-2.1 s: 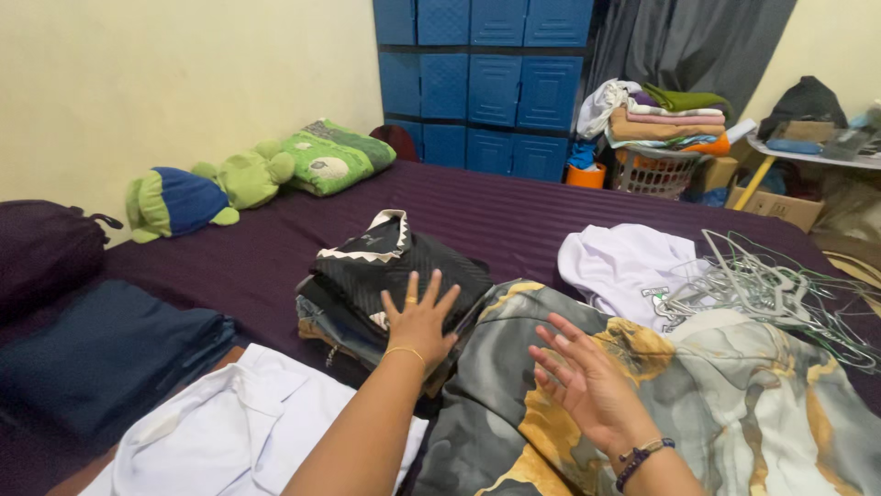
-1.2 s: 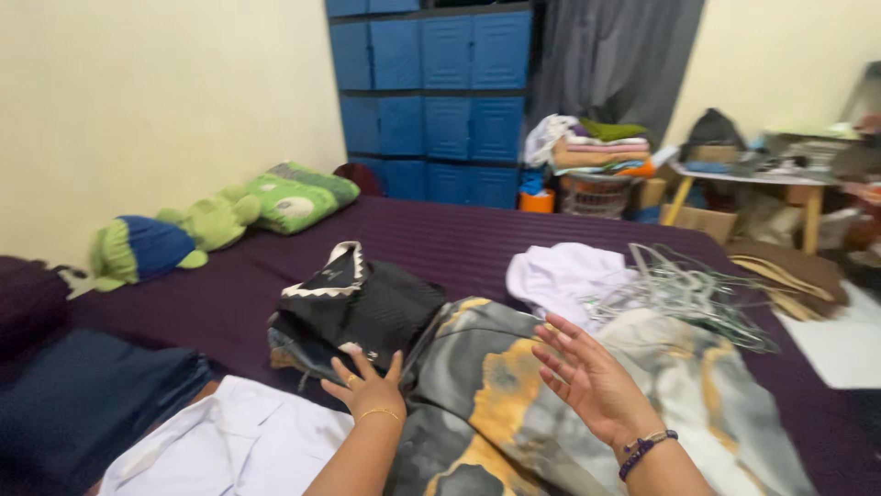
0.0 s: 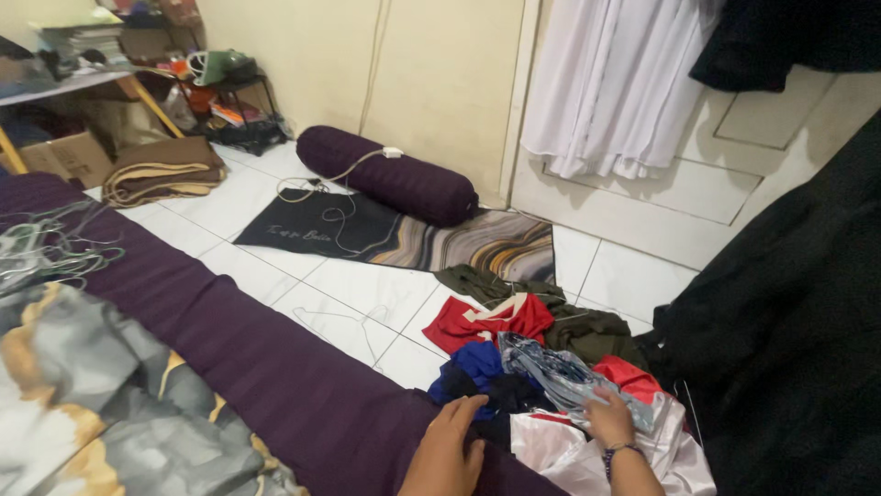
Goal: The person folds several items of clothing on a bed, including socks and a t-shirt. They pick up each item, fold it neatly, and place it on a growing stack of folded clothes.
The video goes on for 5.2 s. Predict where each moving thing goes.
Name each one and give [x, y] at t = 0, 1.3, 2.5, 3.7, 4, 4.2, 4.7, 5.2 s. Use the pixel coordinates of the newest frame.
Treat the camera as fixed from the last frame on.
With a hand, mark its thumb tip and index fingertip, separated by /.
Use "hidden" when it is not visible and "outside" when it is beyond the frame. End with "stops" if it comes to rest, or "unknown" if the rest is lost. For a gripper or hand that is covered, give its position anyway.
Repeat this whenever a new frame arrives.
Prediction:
black shorts: hidden [523, 294] outside outside outside outside hidden hidden
left hand: [478, 449]/[481, 398] [442, 409]/[435, 372] outside outside outside unknown
right hand: [578, 395]/[586, 382] [538, 299]/[542, 287] outside outside outside outside outside outside

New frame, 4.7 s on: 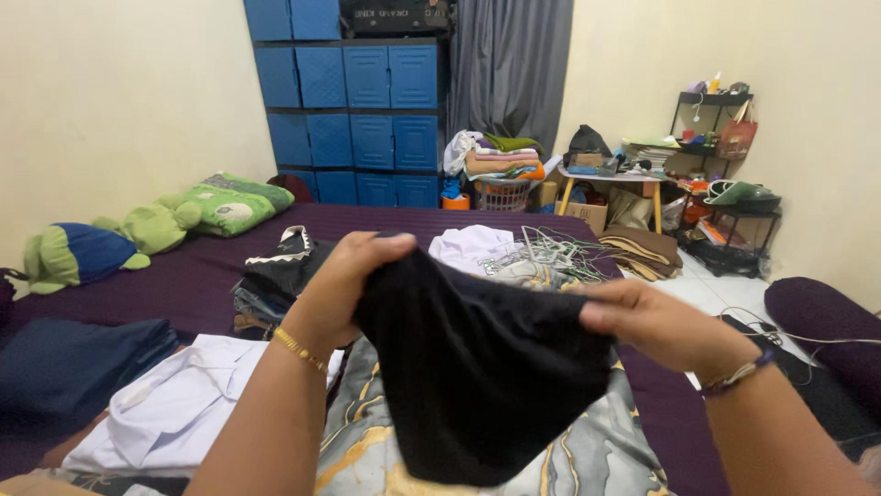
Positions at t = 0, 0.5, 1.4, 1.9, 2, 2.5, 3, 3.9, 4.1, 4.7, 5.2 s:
black shorts: [482, 365] [459, 340] [433, 282] [488, 373] [476, 366] [469, 344] [473, 350] [494, 344] [488, 331] [486, 311] [505, 337]
left hand: [399, 241]/[404, 261] [383, 264]/[410, 253] [344, 216]/[353, 217] [486, 281]/[498, 289] [451, 254]/[486, 271] [451, 251]/[499, 266] [374, 244]/[406, 278] [410, 232]/[366, 258] [391, 222]/[390, 210] [375, 207]/[369, 193] [408, 200]/[404, 188]
right hand: [586, 311]/[565, 321] [567, 275]/[576, 257] [546, 282]/[577, 292] [502, 268]/[500, 267] [521, 272]/[518, 263] [478, 368]/[466, 347] [596, 284]/[591, 261] [583, 223]/[590, 226] [570, 224]/[586, 209] [606, 198]/[611, 196] [612, 200]/[607, 189]

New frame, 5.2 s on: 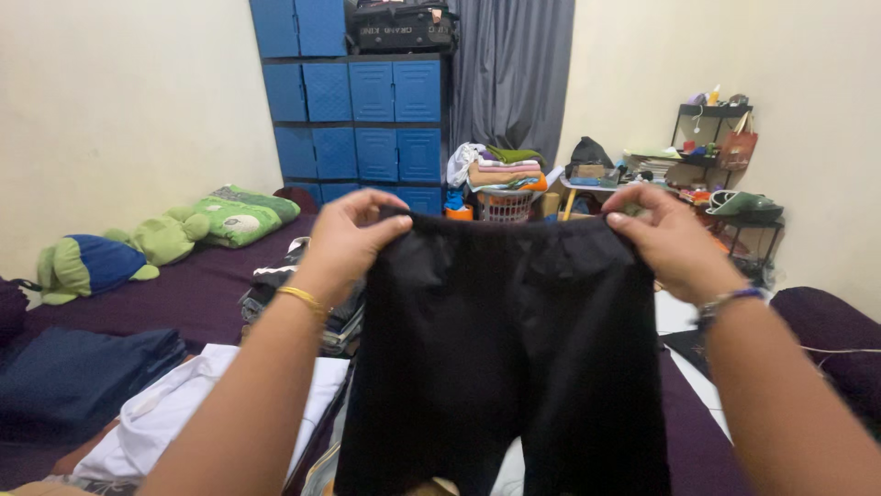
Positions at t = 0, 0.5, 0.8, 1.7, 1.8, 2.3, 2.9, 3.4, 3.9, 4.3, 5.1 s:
black shorts: [507, 351] [521, 342] [546, 358] [551, 341] [531, 347] [588, 359] [600, 313] [568, 462] [559, 459] [565, 458] [540, 393]
left hand: [411, 218]/[407, 206] [520, 211]/[528, 172] [529, 298]/[533, 241] [452, 232]/[462, 233] [511, 247]/[520, 239] [546, 302]/[539, 268] [529, 322]/[535, 297] outside [527, 463]/[510, 436] [528, 464]/[516, 427] [461, 393]/[426, 385]
right hand: [610, 216]/[604, 205] [553, 221]/[531, 218] [579, 218]/[556, 226] [637, 223]/[610, 208] [577, 227]/[558, 226] [633, 221]/[610, 236] [680, 311]/[660, 307] outside [592, 440]/[607, 456] [614, 436]/[634, 432] [547, 349]/[531, 365]

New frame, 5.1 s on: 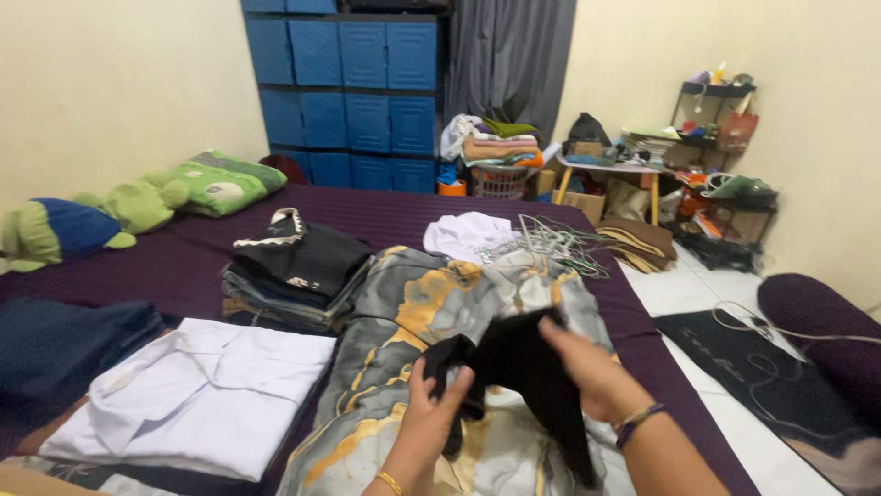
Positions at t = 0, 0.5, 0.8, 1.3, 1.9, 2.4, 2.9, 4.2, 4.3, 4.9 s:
black shorts: [537, 372] [382, 361] [175, 379] outside outside outside outside hidden hidden hidden
black sock: [449, 366] [449, 366] [449, 366] [449, 366] [449, 366] [449, 366] [449, 366] [548, 373] hidden hidden
left hand: [457, 373]/[421, 364] [317, 366]/[362, 347] [136, 411]/[156, 395] outside outside outside [312, 324]/[313, 306] [552, 349]/[545, 310] [604, 376]/[600, 332] outside
right hand: [546, 328]/[529, 344] [430, 299]/[398, 302] [278, 325]/[269, 326] outside outside [82, 488]/[55, 476] [402, 336]/[402, 317] outside outside outside

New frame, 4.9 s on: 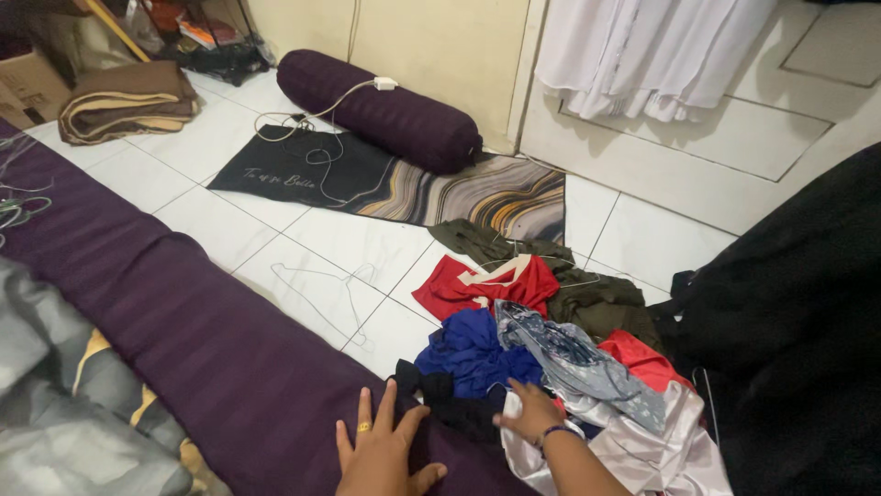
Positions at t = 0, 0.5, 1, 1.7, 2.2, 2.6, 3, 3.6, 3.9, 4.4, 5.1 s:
black sock: [447, 400] [447, 400] [492, 350] [406, 299] outside outside outside hidden hidden hidden hidden
left hand: [439, 480]/[425, 408] [453, 469]/[428, 400] [433, 431]/[439, 403] [416, 417]/[365, 333] outside unknown
right hand: [506, 418]/[510, 385] [480, 404]/[480, 377] [513, 326]/[509, 322] [426, 233]/[396, 236] outside outside outside unknown

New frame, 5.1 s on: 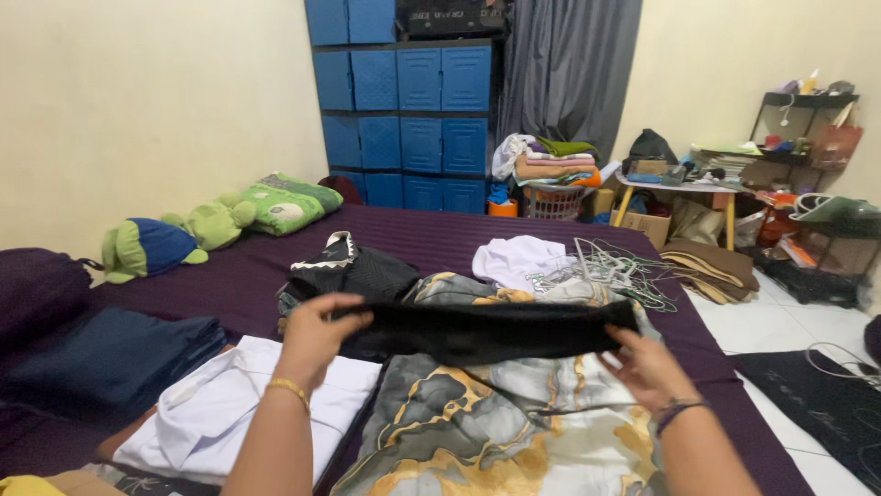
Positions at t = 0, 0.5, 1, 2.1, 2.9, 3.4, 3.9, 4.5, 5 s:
black sock: [482, 328] [505, 331] [545, 336] [554, 337] [536, 345] [525, 348] [530, 331] [561, 328] [559, 335]
black sock: [482, 340] [514, 348] [552, 356] [559, 354] [541, 359] [529, 363] [535, 342] [567, 338] [566, 344]
left hand: [370, 321]/[365, 303] [541, 234]/[542, 191] [574, 279]/[528, 229] [534, 282]/[539, 274] [528, 317]/[538, 304] [514, 297]/[532, 289] [530, 337]/[538, 295] [525, 342]/[528, 308] [541, 348]/[510, 304]
right hand: [610, 333]/[605, 333] [577, 263]/[566, 234] [580, 221]/[564, 205] [559, 270]/[567, 235] [552, 296]/[554, 253] [549, 331]/[544, 271] [550, 340]/[558, 270] [564, 321]/[576, 307] [572, 331]/[563, 314]

